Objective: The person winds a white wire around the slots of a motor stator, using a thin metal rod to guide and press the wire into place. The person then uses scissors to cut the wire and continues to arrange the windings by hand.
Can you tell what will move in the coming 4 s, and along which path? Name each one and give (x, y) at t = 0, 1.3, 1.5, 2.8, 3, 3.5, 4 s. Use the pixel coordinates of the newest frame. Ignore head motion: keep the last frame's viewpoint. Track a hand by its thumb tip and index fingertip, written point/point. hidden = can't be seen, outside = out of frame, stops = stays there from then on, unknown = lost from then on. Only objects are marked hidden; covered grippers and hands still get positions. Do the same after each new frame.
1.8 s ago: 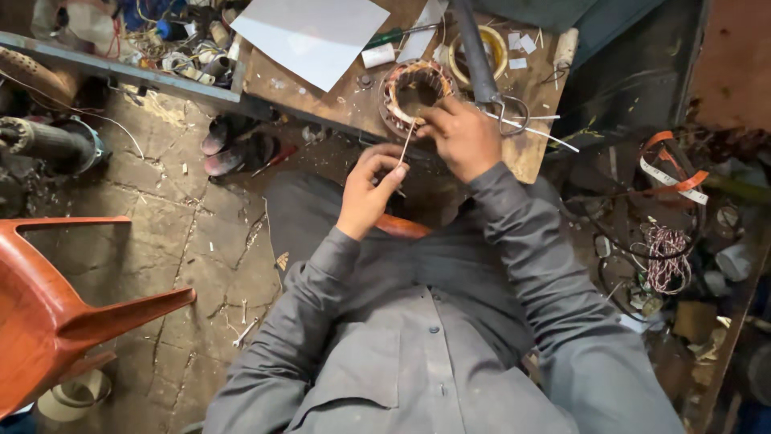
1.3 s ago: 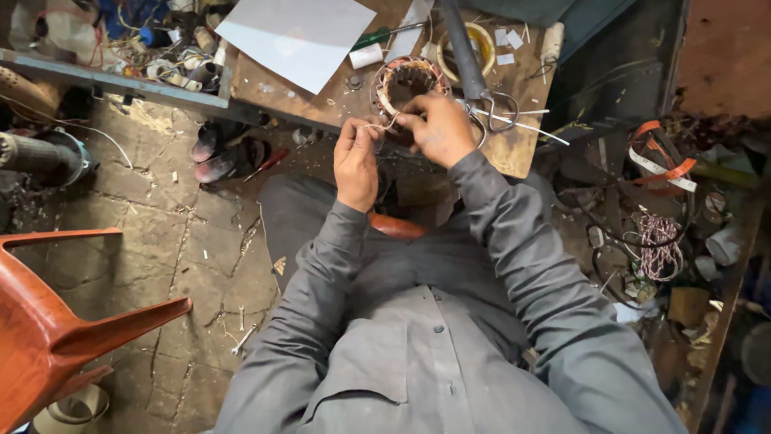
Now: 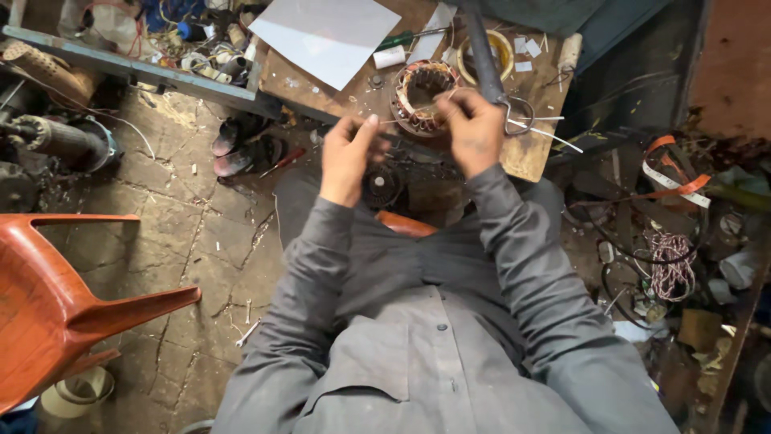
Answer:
copper-wound motor stator: (426, 98) (426, 98) (426, 98) (427, 81) (428, 82) (428, 85) (430, 89)
white binding wire: (404, 118) (413, 115) (419, 109) (409, 110) (412, 110) (411, 115) (414, 117)
left hand: (372, 118)/(374, 131) (407, 104)/(404, 110) (406, 106)/(417, 109) (399, 119)/(404, 113) (404, 127)/(407, 121) (388, 121)/(398, 119) (407, 130)/(408, 127)
right hand: (435, 105)/(435, 98) (417, 114)/(414, 105) (414, 93)/(406, 94) (419, 86)/(428, 79) (418, 86)/(428, 81) (418, 87)/(429, 86) (424, 93)/(428, 88)

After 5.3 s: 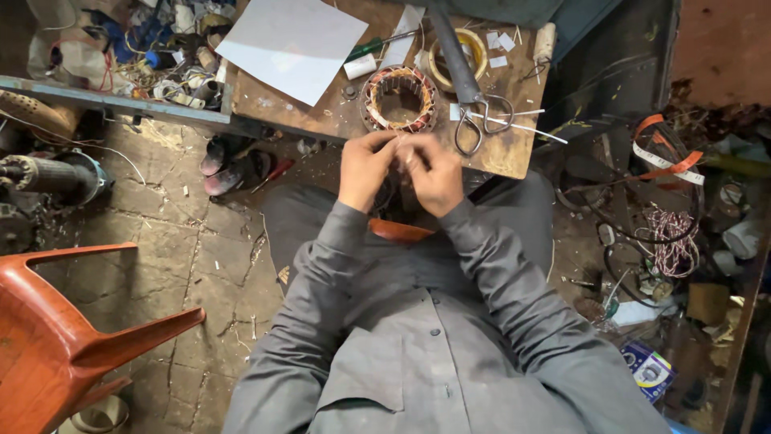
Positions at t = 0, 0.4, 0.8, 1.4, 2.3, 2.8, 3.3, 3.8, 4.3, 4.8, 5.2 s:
copper-wound motor stator: (400, 101) (400, 101) (400, 101) (400, 101) (400, 101) (400, 101) (400, 101) (400, 101) (400, 101) (403, 106) (421, 140)
large metal scissors: (466, 87) (466, 87) (466, 87) (466, 87) (496, 201) (426, 209) (404, 150) (500, 215) (502, 202) (515, 110) (508, 113)
white binding wire: (399, 141) (392, 121) (396, 135) (384, 136) (383, 135) (384, 133) (387, 139) (496, 71) hidden hidden hidden
left hand: (398, 142)/(402, 137) (392, 134)/(390, 134) (374, 83)/(365, 84) (369, 145)/(367, 138) (378, 143)/(374, 137) (381, 135)/(376, 135) (386, 149)/(382, 146) (485, 90)/(482, 82) (427, 132)/(420, 105) (424, 152)/(413, 122) (410, 177)/(405, 140)
right hand: (404, 149)/(403, 144) (401, 118)/(391, 115) (402, 153)/(409, 150) (471, 149)/(472, 133) (511, 226)/(474, 211) (434, 242)/(411, 225) (416, 195)/(401, 195) (503, 244)/(480, 218) (497, 232)/(482, 208) (506, 141)/(529, 124) (483, 106)/(465, 105)

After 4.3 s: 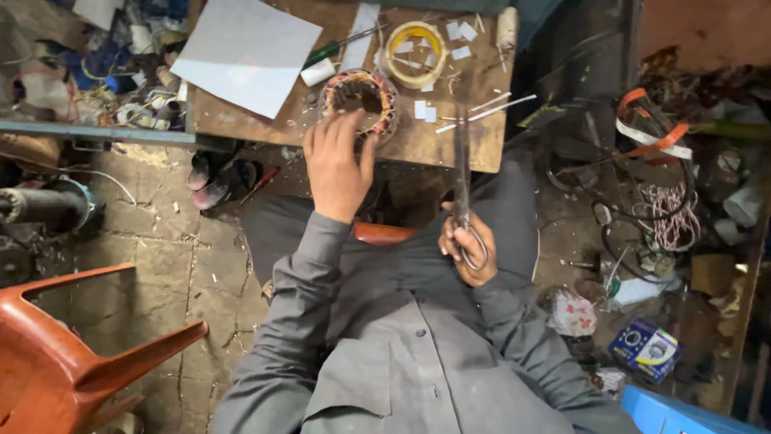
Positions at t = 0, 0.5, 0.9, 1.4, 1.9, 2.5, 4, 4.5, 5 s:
copper-wound motor stator: (359, 106) (356, 108) (370, 145) (394, 157) (388, 150) (376, 136) (389, 127) (388, 124) (386, 133)
large metal scissors: (464, 199) (467, 103) (462, 106) stops
left hand: (373, 137)/(361, 111) (378, 155)/(361, 127) (349, 190)/(344, 151) (327, 96)/(361, 144) (320, 96)/(362, 130) (362, 134)/(339, 102) (364, 125)/(363, 94) (360, 114)/(336, 90) (356, 119)/(348, 111)
right hand: (461, 230)/(447, 205) (463, 135)/(483, 116) (410, 113)/(397, 111) (445, 91)/(406, 136) (436, 102)/(404, 129) (380, 126)/(388, 108) (396, 102)/(404, 97) (392, 106)/(417, 91) (397, 114)/(401, 98)

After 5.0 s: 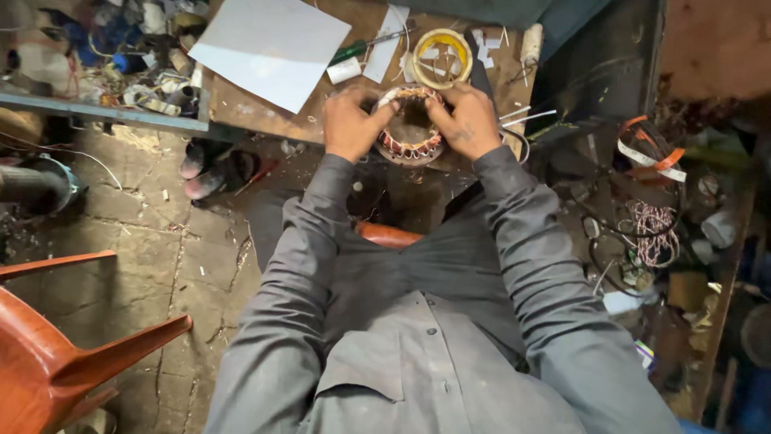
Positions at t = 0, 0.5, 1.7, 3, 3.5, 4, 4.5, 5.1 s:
copper-wound motor stator: (411, 125) (416, 119) (410, 116) (418, 112) (425, 112) (426, 111) (430, 114) (436, 111)
left hand: (392, 104)/(382, 97) (410, 177)/(415, 125) (415, 165)/(400, 129) (411, 84)/(401, 81) (419, 88)/(420, 76) (425, 76)/(423, 72) stops
right hand: (431, 104)/(435, 89) (420, 168)/(424, 134) (431, 90)/(443, 84) (428, 83)/(439, 84) (435, 85)/(434, 66) (444, 93)/(441, 65) stops

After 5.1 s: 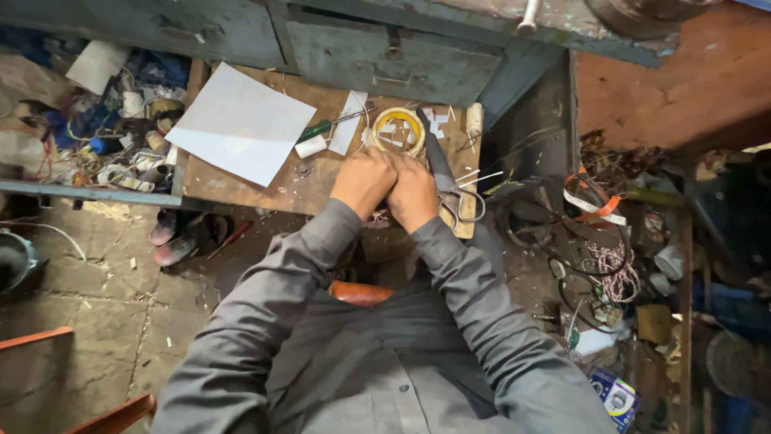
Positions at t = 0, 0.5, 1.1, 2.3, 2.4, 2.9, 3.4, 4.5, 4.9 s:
left hand: (377, 172)/(374, 165) (384, 176)/(381, 163) (386, 174)/(381, 165) (360, 170)/(358, 166) (361, 168)/(358, 164) (363, 171)/(356, 165) (364, 172)/(357, 165) (359, 170)/(355, 166) (366, 171)/(360, 176)
right hand: (393, 179)/(387, 157) (394, 179)/(388, 156) (400, 183)/(389, 154) (361, 243)/(368, 224) (360, 242)/(368, 223) (358, 238)/(369, 219) (358, 236)/(368, 216) (358, 241)/(369, 220) (351, 240)/(366, 221)

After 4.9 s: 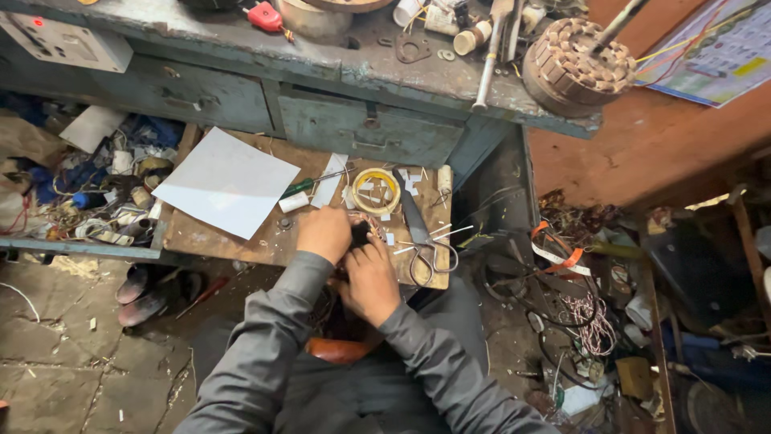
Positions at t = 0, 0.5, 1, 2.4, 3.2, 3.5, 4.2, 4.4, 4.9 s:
left hand: (344, 220)/(339, 225) (347, 216)/(335, 222) (335, 238)/(317, 223) outside (350, 287)/(338, 247) (350, 277)/(352, 252) (351, 281)/(356, 251) (344, 281)/(344, 251) (345, 276)/(345, 252)
right hand: (331, 281)/(345, 263) (334, 276)/(343, 261) (335, 283)/(341, 262) (327, 283)/(336, 263) (354, 231)/(357, 213) (338, 213)/(349, 203) (344, 214)/(352, 200) (350, 214)/(356, 201) (349, 209)/(355, 197)

